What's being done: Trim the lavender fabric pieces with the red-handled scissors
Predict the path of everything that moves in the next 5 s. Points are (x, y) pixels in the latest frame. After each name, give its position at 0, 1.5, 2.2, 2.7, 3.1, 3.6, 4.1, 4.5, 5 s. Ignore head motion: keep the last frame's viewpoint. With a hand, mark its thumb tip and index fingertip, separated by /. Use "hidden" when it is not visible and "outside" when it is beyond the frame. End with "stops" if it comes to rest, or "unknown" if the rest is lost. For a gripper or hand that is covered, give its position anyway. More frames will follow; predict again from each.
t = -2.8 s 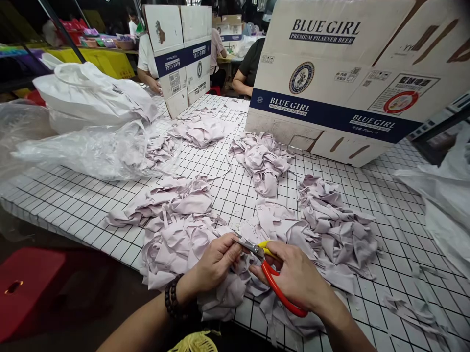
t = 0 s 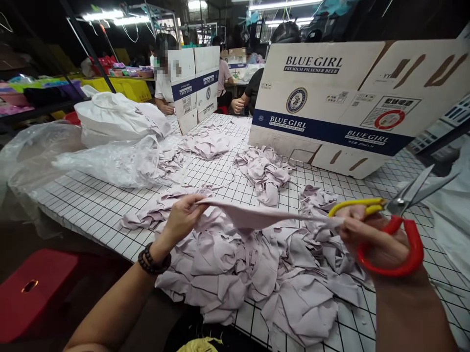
red and yellow handled scissors: (391, 217) (256, 209) (249, 221) (244, 220) (260, 239) (254, 251) stops
lavender fabric piece: (253, 217) (216, 226) (210, 225) (206, 221) stops
left hand: (208, 203)/(210, 200) (240, 237)/(236, 241) (228, 233)/(238, 240) (223, 232)/(233, 241) (223, 230)/(232, 235) (227, 235)/(229, 250) (228, 236)/(230, 251) (227, 237)/(229, 252) (227, 237)/(232, 250)
right hand: (341, 219)/(355, 219) (235, 219)/(246, 220) (227, 232)/(237, 227) (222, 229)/(233, 225) (239, 247)/(252, 241) (244, 258)/(256, 250) (245, 258)/(260, 254) (245, 256)/(261, 256) (243, 255)/(264, 257)

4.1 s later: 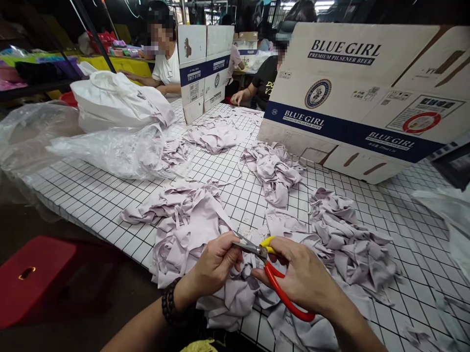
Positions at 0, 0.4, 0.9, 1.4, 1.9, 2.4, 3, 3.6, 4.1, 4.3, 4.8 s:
red and yellow handled scissors: (269, 263) (268, 264) (268, 263) (257, 243) (306, 230) (306, 245) (265, 215) (315, 258) (254, 263) (246, 260) (244, 251)
lavender fabric piece: (214, 225) (214, 225) (214, 225) (213, 220) (207, 211) (202, 207) hidden hidden hidden hidden hidden
lavender fabric piece: hidden hidden hidden hidden hidden hidden (236, 219) (257, 234) (234, 249) (225, 254) (236, 249)
left hand: (241, 245)/(243, 261) (241, 246)/(241, 262) (241, 247)/(245, 260) (237, 238)/(247, 239) (218, 179)/(218, 191) (226, 170)/(224, 169) (246, 205)/(241, 205) (203, 218)/(202, 220) (212, 272)/(207, 281) (214, 289)/(208, 295) (282, 338)/(274, 338)
right hand: (258, 268)/(275, 266) (257, 266)/(276, 268) (255, 265)/(280, 270) (236, 255)/(249, 242) (281, 225)/(289, 234) (286, 239)/(287, 247) (246, 219)/(254, 213) (290, 261)/(293, 247) (246, 268)/(255, 268) (237, 265)/(244, 263) (247, 268)/(253, 264)

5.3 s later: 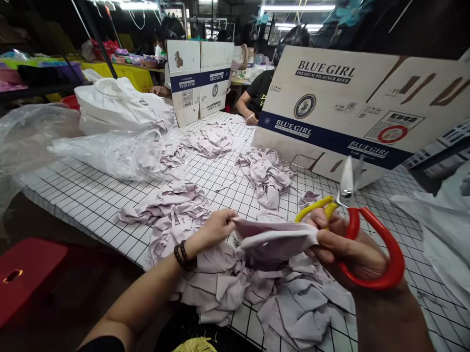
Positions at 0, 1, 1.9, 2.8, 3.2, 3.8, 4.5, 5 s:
red and yellow handled scissors: (349, 217) (276, 278) (251, 244) (261, 265) (262, 266) (261, 267) (265, 255) (273, 255)
lavender fabric piece: (273, 242) (242, 236) (227, 228) (229, 228) (227, 228) (225, 226) stops
left hand: (232, 218)/(238, 221) (252, 269)/(259, 284) (232, 245)/(241, 251) (235, 248)/(238, 261) (236, 251)/(238, 264) (235, 248)/(238, 263) (245, 257)/(253, 265) (241, 260)/(250, 268)
right hand: (319, 234)/(321, 227) (249, 274)/(254, 276) (233, 243)/(241, 243) (248, 273)/(265, 268) (248, 274)/(267, 271) (248, 270)/(270, 272) (256, 249)/(250, 266) (252, 256)/(261, 263)

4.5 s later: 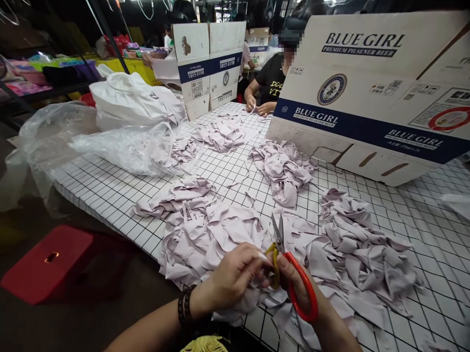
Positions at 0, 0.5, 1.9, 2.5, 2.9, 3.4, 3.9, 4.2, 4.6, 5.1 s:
red and yellow handled scissors: (284, 262) (293, 262) (284, 281) (281, 280) stops
left hand: (261, 263)/(269, 272) (257, 266)/(266, 275) (256, 263)/(262, 274) (255, 259)/(260, 273) (252, 259)/(258, 274) (254, 258)/(257, 272) (253, 260)/(255, 274) stops
right hand: (274, 255)/(266, 272) (268, 261)/(279, 269) (271, 277)/(296, 289) (272, 277)/(293, 290) (273, 277)/(299, 291) (266, 279)/(284, 285) (269, 281)/(293, 288) (269, 280)/(294, 288) (267, 281)/(291, 288) (267, 279)/(289, 288)

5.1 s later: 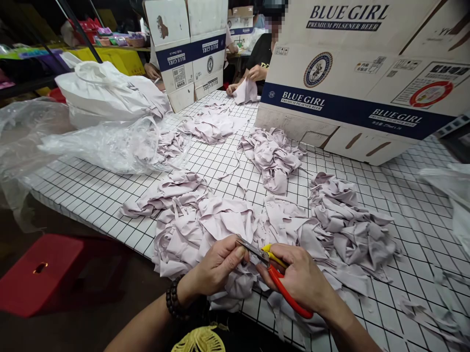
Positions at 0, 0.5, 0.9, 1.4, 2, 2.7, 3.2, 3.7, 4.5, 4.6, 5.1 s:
red and yellow handled scissors: (271, 265) (278, 268) (279, 247) (305, 266) (246, 212) (282, 231) (274, 242) (261, 239) (271, 225) (269, 226) (267, 227)
lavender fabric piece: (230, 219) (231, 220) (231, 221) (241, 230) (216, 220) (236, 212) (234, 213) (232, 211) (240, 221) (240, 220) (233, 215)
left hand: (243, 249)/(246, 264) (243, 245)/(245, 261) (263, 265)/(267, 265) (214, 209)/(210, 209) (184, 166)/(179, 167) (249, 237)/(252, 245) (250, 245)/(256, 246) (247, 237)/(247, 245) (239, 229)/(250, 238) (242, 229)/(252, 237) (238, 224)/(247, 233)
right hand: (260, 266)/(281, 272) (257, 265)/(278, 271) (260, 239)/(259, 247) (273, 264)/(289, 272) (247, 219)/(250, 218) (256, 229)/(266, 232) (249, 234)/(258, 240) (246, 238)/(250, 231) (254, 224)/(260, 223) (254, 223)/(260, 226) (244, 231)/(251, 228)

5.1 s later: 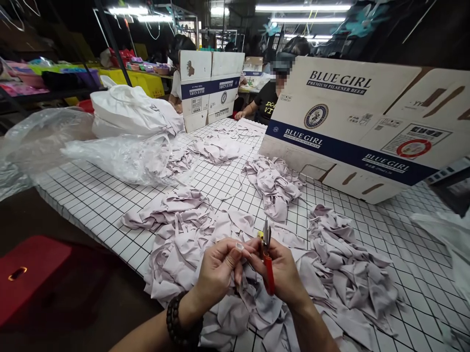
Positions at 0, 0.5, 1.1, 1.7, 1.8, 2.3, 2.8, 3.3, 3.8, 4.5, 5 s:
red and yellow handled scissors: (267, 254) (276, 273) (275, 276) (274, 277) (274, 277) (271, 264) (311, 247) (259, 271) (235, 229) (279, 230) (255, 224)
lavender fabric piece: (236, 238) (241, 238) (242, 238) (242, 237) (242, 237) (242, 234) (238, 216) (215, 264) (215, 264) hidden hidden
narrow lavender fabric strip: hidden hidden hidden hidden hidden hidden hidden hidden (226, 235) (263, 202) (253, 192)
left hand: (241, 248)/(248, 258) (247, 254)/(250, 268) (249, 256)/(248, 275) (250, 256)/(252, 270) (250, 255)/(252, 270) (252, 253)/(258, 261) (242, 179)/(238, 192) (232, 219)/(231, 212) (230, 236)/(226, 231) (277, 180)/(272, 186) (255, 167)/(259, 171)
right hand: (245, 256)/(251, 254) (265, 279)/(281, 278) (264, 278)/(285, 282) (261, 277)/(288, 286) (261, 277)/(288, 287) (252, 276)/(260, 261) (285, 239)/(289, 249) (252, 274)/(258, 272) (228, 230)/(231, 229) (257, 235)/(266, 228) (233, 226)/(245, 224)

